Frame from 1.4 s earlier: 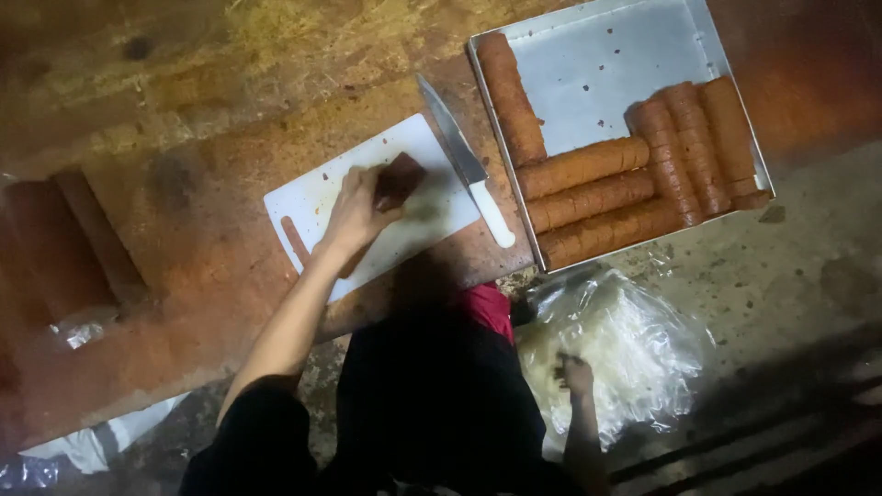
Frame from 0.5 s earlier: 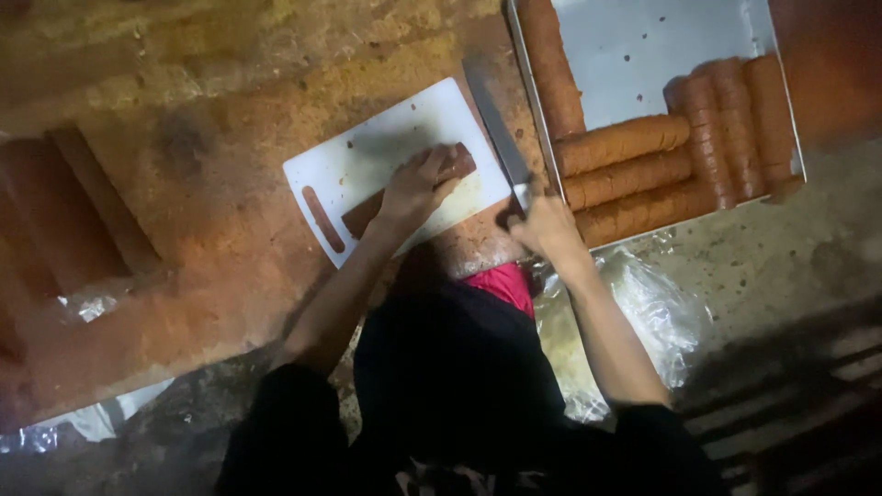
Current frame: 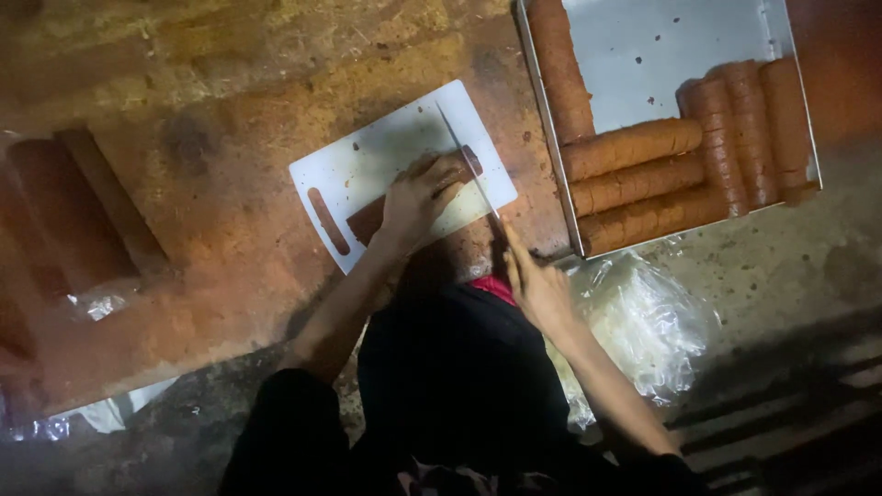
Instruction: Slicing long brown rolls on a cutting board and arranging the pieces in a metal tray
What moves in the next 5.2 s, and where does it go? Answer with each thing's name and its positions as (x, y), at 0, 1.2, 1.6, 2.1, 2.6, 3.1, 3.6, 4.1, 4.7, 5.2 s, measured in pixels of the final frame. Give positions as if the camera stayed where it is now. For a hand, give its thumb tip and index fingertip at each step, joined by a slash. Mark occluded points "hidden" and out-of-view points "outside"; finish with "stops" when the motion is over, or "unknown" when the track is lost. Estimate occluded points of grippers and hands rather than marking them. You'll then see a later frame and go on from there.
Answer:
white-handled kitchen knife: (482, 190) (473, 192) (489, 241) (429, 143) (480, 246) (469, 241) (420, 153) (465, 238) (447, 232) (449, 246)
left hand: (462, 184)/(459, 168) (460, 181)/(453, 161) (450, 189)/(444, 169) (449, 189)/(444, 172) (444, 190)/(439, 172) (435, 195)/(432, 181) (438, 194)/(433, 180) (433, 198)/(429, 174) (426, 203)/(422, 187) (427, 203)/(421, 188)
right hand: (508, 261)/(506, 226) (497, 261)/(489, 219) (520, 310)/(509, 265) (454, 216)/(445, 172) (503, 312)/(495, 268) (498, 313)/(489, 268) (444, 227)/(432, 184) (485, 301)/(479, 257) (469, 292)/(457, 246) (460, 295)/(456, 253)

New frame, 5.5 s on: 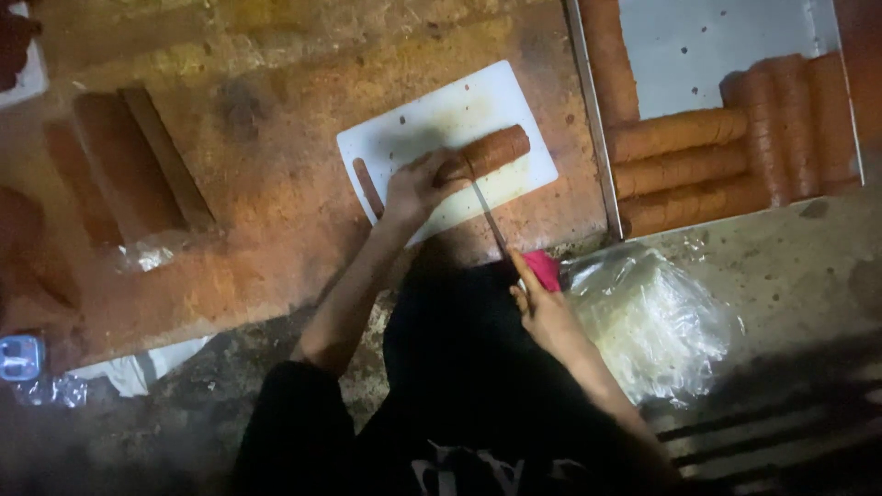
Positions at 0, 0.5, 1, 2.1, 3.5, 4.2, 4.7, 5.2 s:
white-handled kitchen knife: (496, 231) (500, 231) (484, 226) (482, 233) (468, 239) (415, 165) (460, 249) (439, 233)
left hand: (465, 176)/(456, 152) (458, 190)/(449, 160) (452, 183)/(448, 164) (437, 194)/(434, 172) (424, 200)/(423, 178) (426, 200)/(413, 179) (416, 211)/(406, 183) (415, 209)/(408, 195)
right hand: (514, 293)/(511, 247) (521, 302)/(515, 252) (509, 296)/(502, 249) (508, 307)/(499, 259) (495, 308)/(483, 257) (442, 241)/(436, 204) (480, 309)/(469, 259) (466, 298)/(452, 251)

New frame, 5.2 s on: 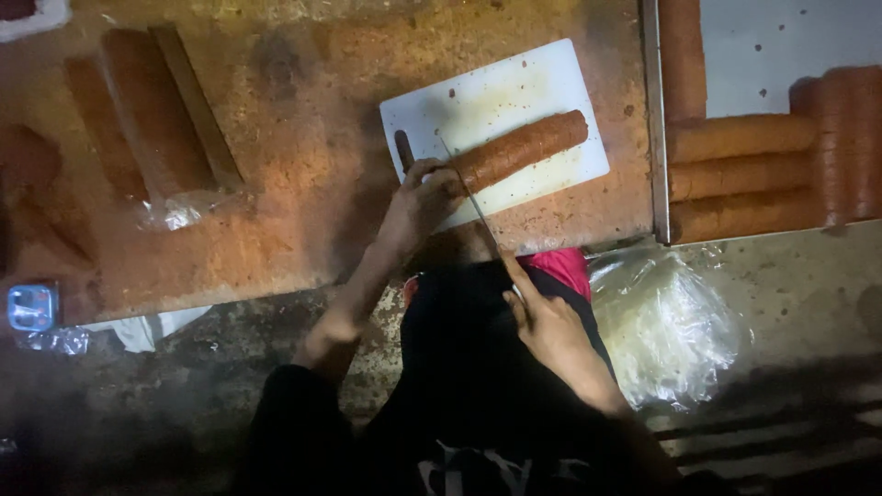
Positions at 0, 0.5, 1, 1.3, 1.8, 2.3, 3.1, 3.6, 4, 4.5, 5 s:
white-handled kitchen knife: (485, 226) (465, 197) (602, 158) (605, 110) (621, 94) stops
long reddish-brown roll: (507, 156) (510, 152) (513, 154) (514, 153) (536, 137) (736, 32) (746, 39) stops
long reddish-brown roll: (156, 114) (156, 114) (156, 114) (156, 114) (156, 114) (156, 114) (156, 114) (191, 93) (472, 176) (493, 178) (533, 149)
clear plastic wrapper: (158, 124) (158, 124) (158, 124) (158, 124) (158, 124) (158, 124) (158, 124) (194, 104) (469, 182) (659, 182) (705, 326)
left hand: (458, 197)/(453, 182) (460, 189)/(454, 177) (465, 194)/(452, 149) (473, 201)/(452, 157) (494, 175)/(489, 132) outside (265, 106)/(215, 59) (231, 102)/(167, 91) (432, 163)/(443, 143) (457, 157)/(471, 160) (526, 174)/(515, 140)
right hand: (509, 297)/(500, 246) (479, 251)/(478, 213) (578, 235)/(589, 215) (590, 182)/(612, 155) (568, 164)/(581, 114) (731, 108)/(743, 89) (626, 239)/(620, 231) (546, 216)/(537, 213) (489, 175)/(477, 182) (715, 189)/(710, 184) (752, 375)/(754, 363)

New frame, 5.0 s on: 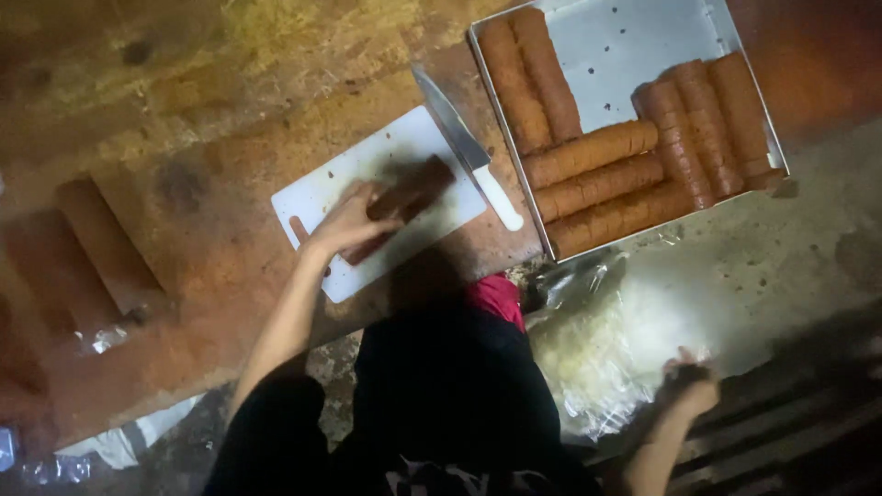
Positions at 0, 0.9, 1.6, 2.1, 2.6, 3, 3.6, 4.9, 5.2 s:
white-handled kitchen knife: (470, 150) (470, 155) (460, 198) (442, 186) (471, 248) (479, 250) (463, 239) (438, 248) (402, 194)
left hand: (404, 230)/(394, 201) (432, 222)/(402, 180) (442, 196)/(435, 175) (443, 194)/(442, 187) (438, 188)/(436, 181) (439, 192)/(428, 173) (423, 204)/(418, 182) (412, 214)/(408, 191) (412, 212)/(408, 195)
right hand: (706, 364)/(705, 351) (495, 214)/(499, 191) (492, 265)/(488, 240) (469, 240)/(455, 208) (498, 302)/(488, 264) (510, 309)/(499, 269) (502, 304)/(488, 262) (480, 317)/(468, 276) (424, 248)/(414, 209)

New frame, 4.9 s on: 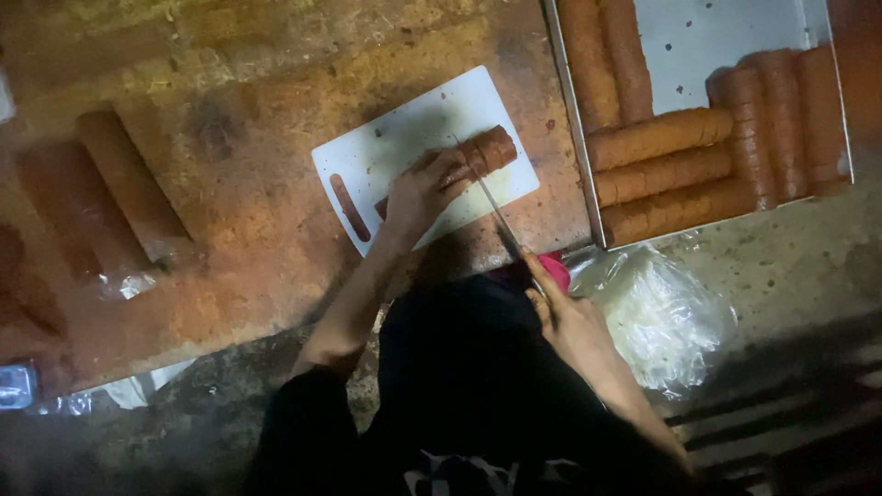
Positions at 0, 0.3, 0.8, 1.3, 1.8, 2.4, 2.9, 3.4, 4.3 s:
white-handled kitchen knife: (502, 223) (467, 161) (498, 234) (484, 223) (457, 178) (480, 239) (422, 149) (481, 257) (429, 191)
left hand: (466, 182)/(465, 157) (466, 180)/(464, 161) (466, 183)/(455, 156) (459, 187)/(451, 167) (456, 182)/(444, 163) (440, 200)/(437, 174) (443, 197)/(437, 174) (432, 207)/(427, 174) (429, 206)/(423, 183)
right hand: (533, 298)/(524, 255) (480, 220)/(474, 178) (519, 304)/(517, 259) (504, 295)/(498, 248) (470, 246)/(467, 203) (511, 315)/(500, 270) (443, 217)/(435, 176) (504, 325)/(498, 280) (451, 255)/(445, 222)

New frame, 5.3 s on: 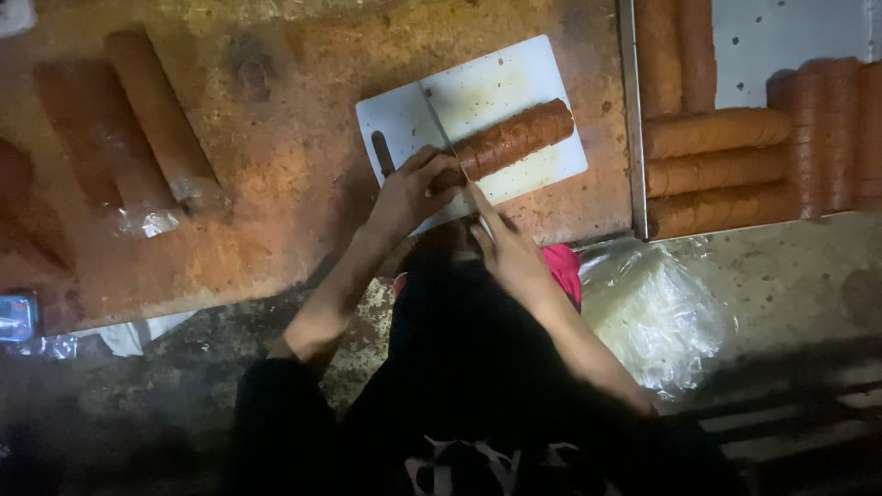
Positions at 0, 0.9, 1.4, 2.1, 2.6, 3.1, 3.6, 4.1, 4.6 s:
white-handled kitchen knife: (460, 168) (481, 231) (449, 187) (585, 128) stops
long reddish-brown roll: (493, 150) (493, 149) (496, 146) (499, 149) (504, 143) (752, 35) (733, 36) stops
long light-brown roll: (163, 120) (163, 120) (163, 120) (163, 120) (163, 120) (163, 120) (163, 120) (156, 122) (205, 106)
left hand: (459, 187)/(459, 162) (449, 196)/(446, 175) (444, 188)/(439, 171) (462, 198)/(445, 150) (500, 180)/(487, 126) outside (689, 30)/(741, 6) (209, 133)/(146, 109) (228, 119)/(172, 110)
right hand: (481, 241)/(476, 199) (504, 298)/(494, 252) (468, 244)/(463, 208) (583, 193)/(600, 157) (541, 159)/(550, 105) (726, 112)/(811, 78) (728, 116)/(771, 82) (573, 212)/(577, 201) (451, 241)/(448, 235)

